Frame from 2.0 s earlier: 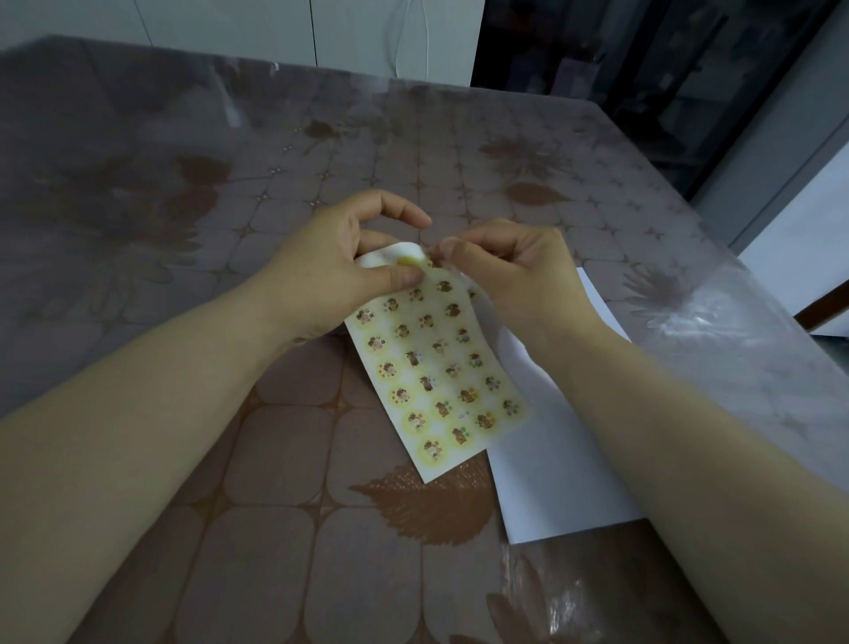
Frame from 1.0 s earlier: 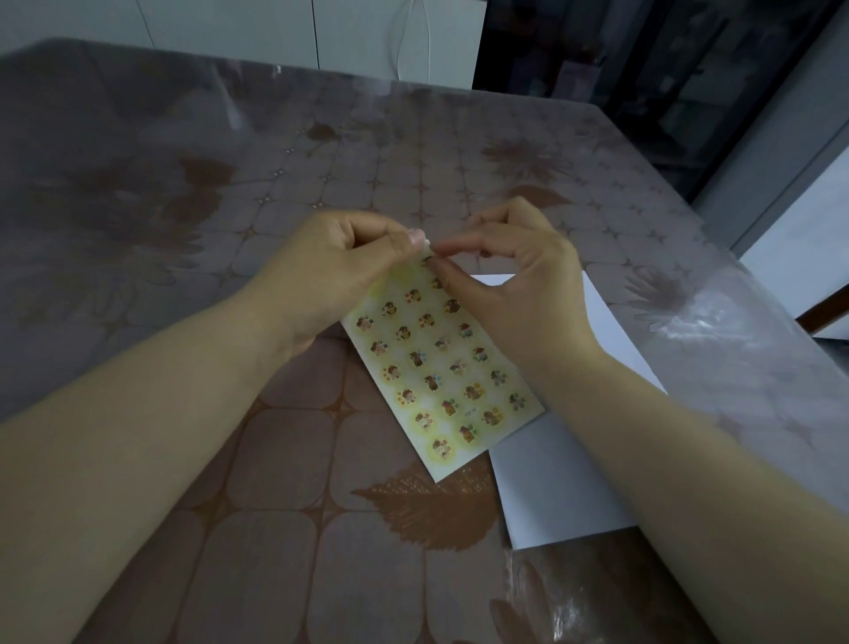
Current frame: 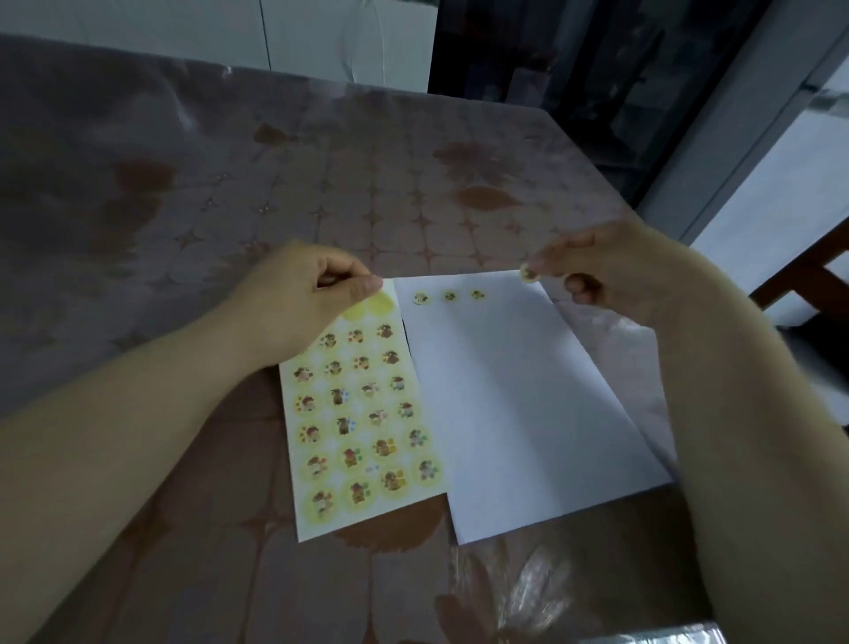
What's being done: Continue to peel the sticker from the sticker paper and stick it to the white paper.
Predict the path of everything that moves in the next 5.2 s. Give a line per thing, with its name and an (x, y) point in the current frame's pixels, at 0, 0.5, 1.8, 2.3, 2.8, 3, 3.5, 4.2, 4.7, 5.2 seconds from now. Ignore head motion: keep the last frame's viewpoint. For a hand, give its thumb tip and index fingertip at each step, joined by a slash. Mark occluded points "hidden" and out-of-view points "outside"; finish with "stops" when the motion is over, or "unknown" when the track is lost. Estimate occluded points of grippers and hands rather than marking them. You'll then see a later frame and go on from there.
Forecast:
yellow sticker sheet: (358, 405) (356, 409) (364, 318) (373, 327) (372, 361) (362, 366) (361, 364) (367, 360) (366, 348) (363, 356)
round cartoon sticker: (528, 274) (508, 290) hidden (440, 295) stops
round cartoon sticker: (385, 332) (384, 336) (404, 246) (403, 254) (381, 277) (372, 286) (370, 284) (378, 273) (372, 266) (371, 269)
round cartoon sticker: (356, 337) (356, 339) (372, 248) (372, 262) (352, 294) (342, 300) (341, 296) (347, 289) (341, 281) (340, 284)
left hand: (382, 274)/(383, 291) (383, 281)/(389, 293) (365, 240)/(385, 244) (360, 244)/(335, 200) (380, 263)/(380, 242) (372, 274)/(362, 255) (366, 266)/(369, 236) (374, 258)/(376, 218) (366, 248)/(370, 193) (364, 249)/(368, 202)
right hand: (517, 271)/(526, 277) (501, 289)/(508, 283) (386, 265)/(396, 228) (398, 263)/(401, 239) (375, 290)/(375, 273) (366, 301)/(377, 266) (369, 289)/(365, 250) (365, 283)/(373, 252) (357, 273)/(379, 239) (392, 288)/(390, 247)

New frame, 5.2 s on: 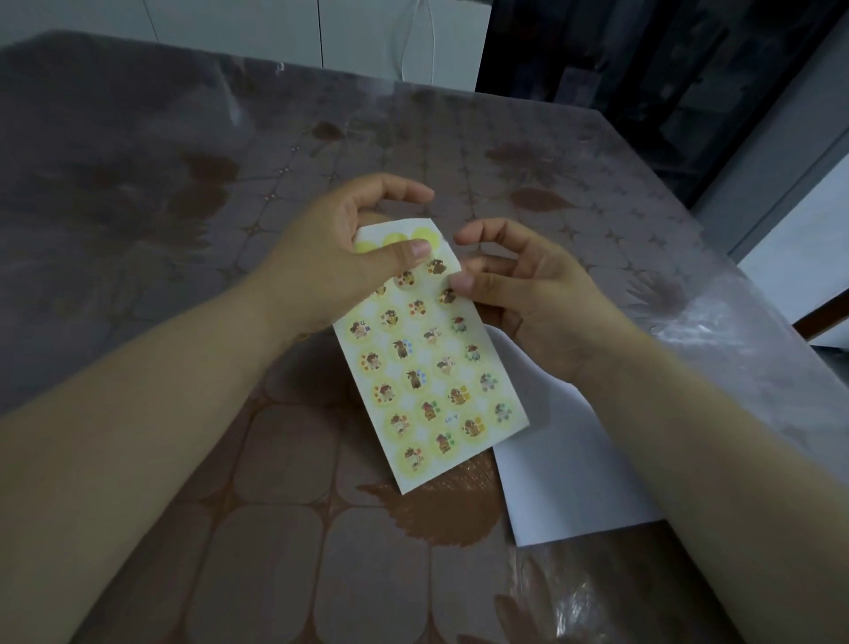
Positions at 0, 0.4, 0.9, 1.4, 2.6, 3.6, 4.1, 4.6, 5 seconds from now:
yellow sticker sheet: (423, 352) (427, 349) (430, 355) (424, 369) (405, 398) (398, 400) (382, 397) stops
round cartoon sticker: (436, 267) (431, 268) hidden hidden hidden (425, 314) (420, 314) (415, 321) (422, 318)
left hand: (430, 246)/(436, 200) (424, 245)/(429, 206) (446, 308)/(445, 201) (429, 321)/(449, 226) (437, 369)/(436, 313) (416, 311)/(421, 312) (411, 319)/(417, 320) (404, 331)/(418, 315) (406, 335)/(432, 307)
right hand: (459, 286)/(457, 245) (427, 283)/(428, 247) (429, 278)/(422, 271) (433, 279)/(434, 287) (420, 296)/(422, 299) (426, 315)/(421, 307) (424, 304)/(436, 321) (416, 315)/(441, 333) (417, 305)/(432, 323)

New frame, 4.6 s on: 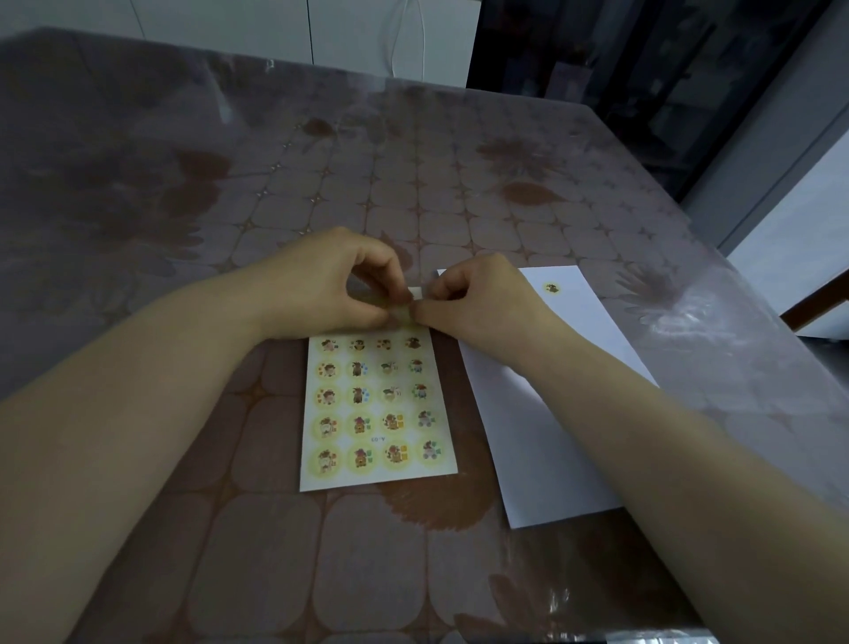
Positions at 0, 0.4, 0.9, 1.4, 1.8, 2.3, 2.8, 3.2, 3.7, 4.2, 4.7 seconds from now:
yellow sticker sheet: (375, 392) (376, 391) (375, 382) (375, 382) (375, 382) (375, 382) (375, 382) (375, 379) (375, 380) (379, 382) (381, 300)
round cartoon sticker: (409, 313) (415, 310) (460, 265) (459, 270) (468, 277) (481, 308) (481, 309) (479, 310) hidden hidden hidden
round cartoon sticker: hidden hidden (382, 322) (382, 322) (382, 322) (382, 322) (382, 322) (382, 322) (381, 323) (381, 323) (360, 243)
left hand: (398, 323)/(412, 307) (400, 327)/(425, 299) (430, 280)/(436, 274) (452, 262)/(458, 283) (467, 272)/(468, 282) (393, 252)/(406, 240) (378, 279)/(387, 266) (359, 287)/(365, 275) (364, 308)/(355, 286) (366, 302)/(359, 278) (334, 230)/(342, 234)
right hand: (410, 307)/(435, 324) (411, 297)/(426, 316) (451, 251)/(461, 268) (449, 255)/(455, 270) (458, 274)/(472, 266) (470, 309)/(482, 307) (469, 306)/(478, 306) (467, 310)/(482, 309) (428, 291)/(437, 293) (379, 342)/(393, 258) (426, 300)/(422, 265)

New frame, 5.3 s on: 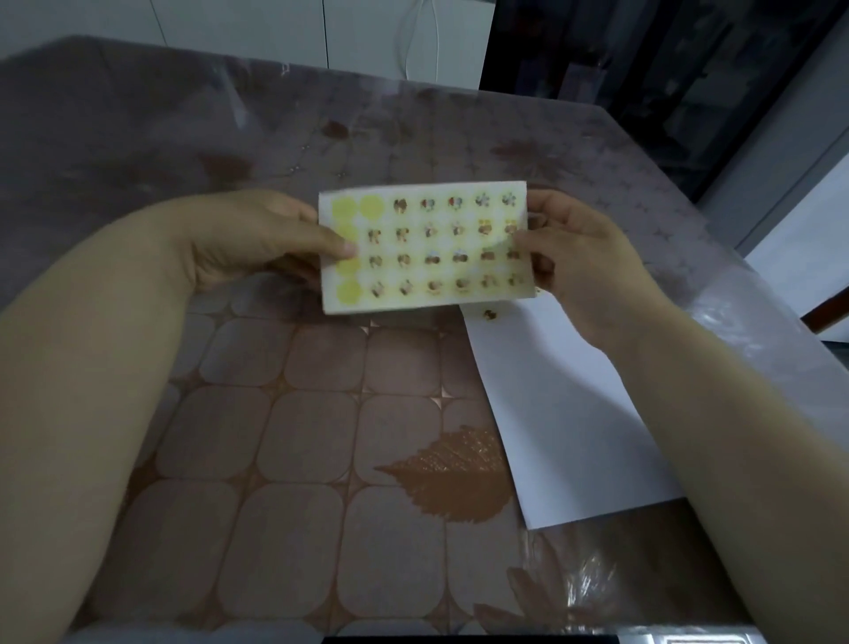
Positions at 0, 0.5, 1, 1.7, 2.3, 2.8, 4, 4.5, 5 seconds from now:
yellow sticker sheet: (427, 246) (449, 316) (429, 258) (429, 237) (439, 247) (432, 247) (419, 282) (420, 281) (421, 272)
round cartoon sticker: (374, 236) (413, 354) (421, 300) (420, 284) (427, 281) (421, 300) (520, 311) stops
left hand: (383, 259)/(368, 266) (416, 332)/(436, 301) (413, 275)/(429, 259) (419, 272)/(430, 254) (421, 281)/(433, 243) (408, 275)/(410, 222) (395, 303)/(404, 249) (398, 302)/(408, 248) (404, 294)/(413, 248)
right hand: (517, 238)/(493, 206) (495, 221)/(502, 182) (415, 293)/(420, 264) (420, 272)/(420, 258) (424, 264)/(424, 262) (421, 302)/(416, 292) (504, 311)/(512, 303) (505, 308)/(512, 301) (482, 277)/(508, 272)

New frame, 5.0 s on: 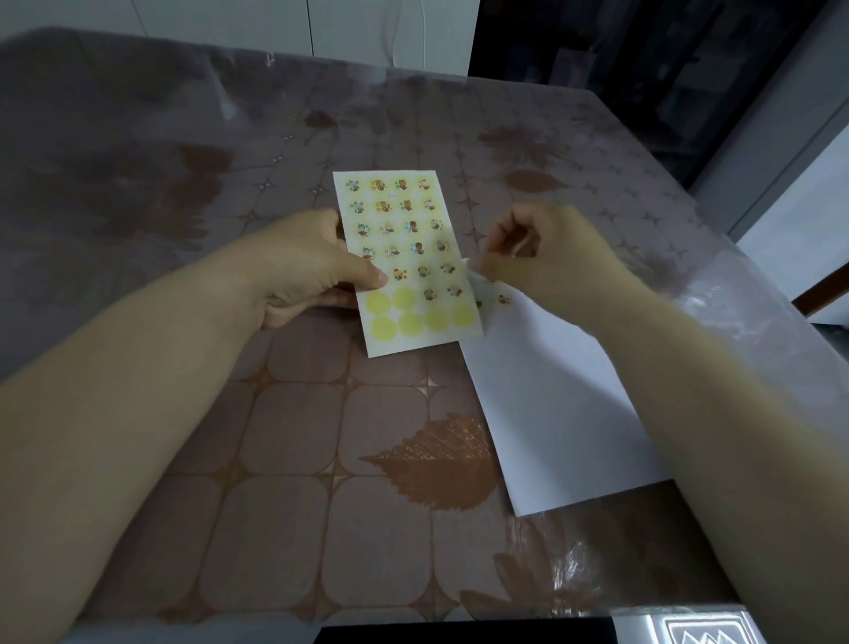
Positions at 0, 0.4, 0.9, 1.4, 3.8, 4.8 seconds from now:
yellow sticker sheet: (403, 260) (413, 221) (407, 193) (408, 212) (378, 331) hidden
left hand: (388, 283)/(397, 237) (387, 245)/(394, 217) (418, 250)/(423, 209) (437, 256)/(420, 189) unknown
right hand: (468, 264)/(493, 258) (432, 264)/(441, 239) (430, 244)/(433, 209) (429, 245)/(423, 230) (397, 364)/(384, 315) unknown

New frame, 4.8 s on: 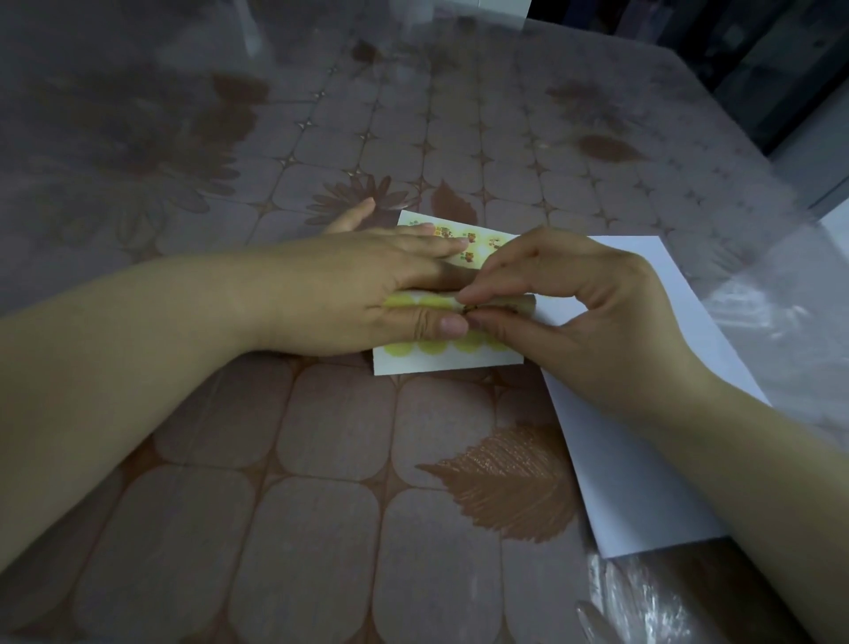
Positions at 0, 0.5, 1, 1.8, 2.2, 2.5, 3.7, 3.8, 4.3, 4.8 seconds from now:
yellow sticker sheet: hidden hidden (456, 284) (467, 214) (454, 193) (456, 182) (453, 212) (455, 213) (467, 209) (481, 176)

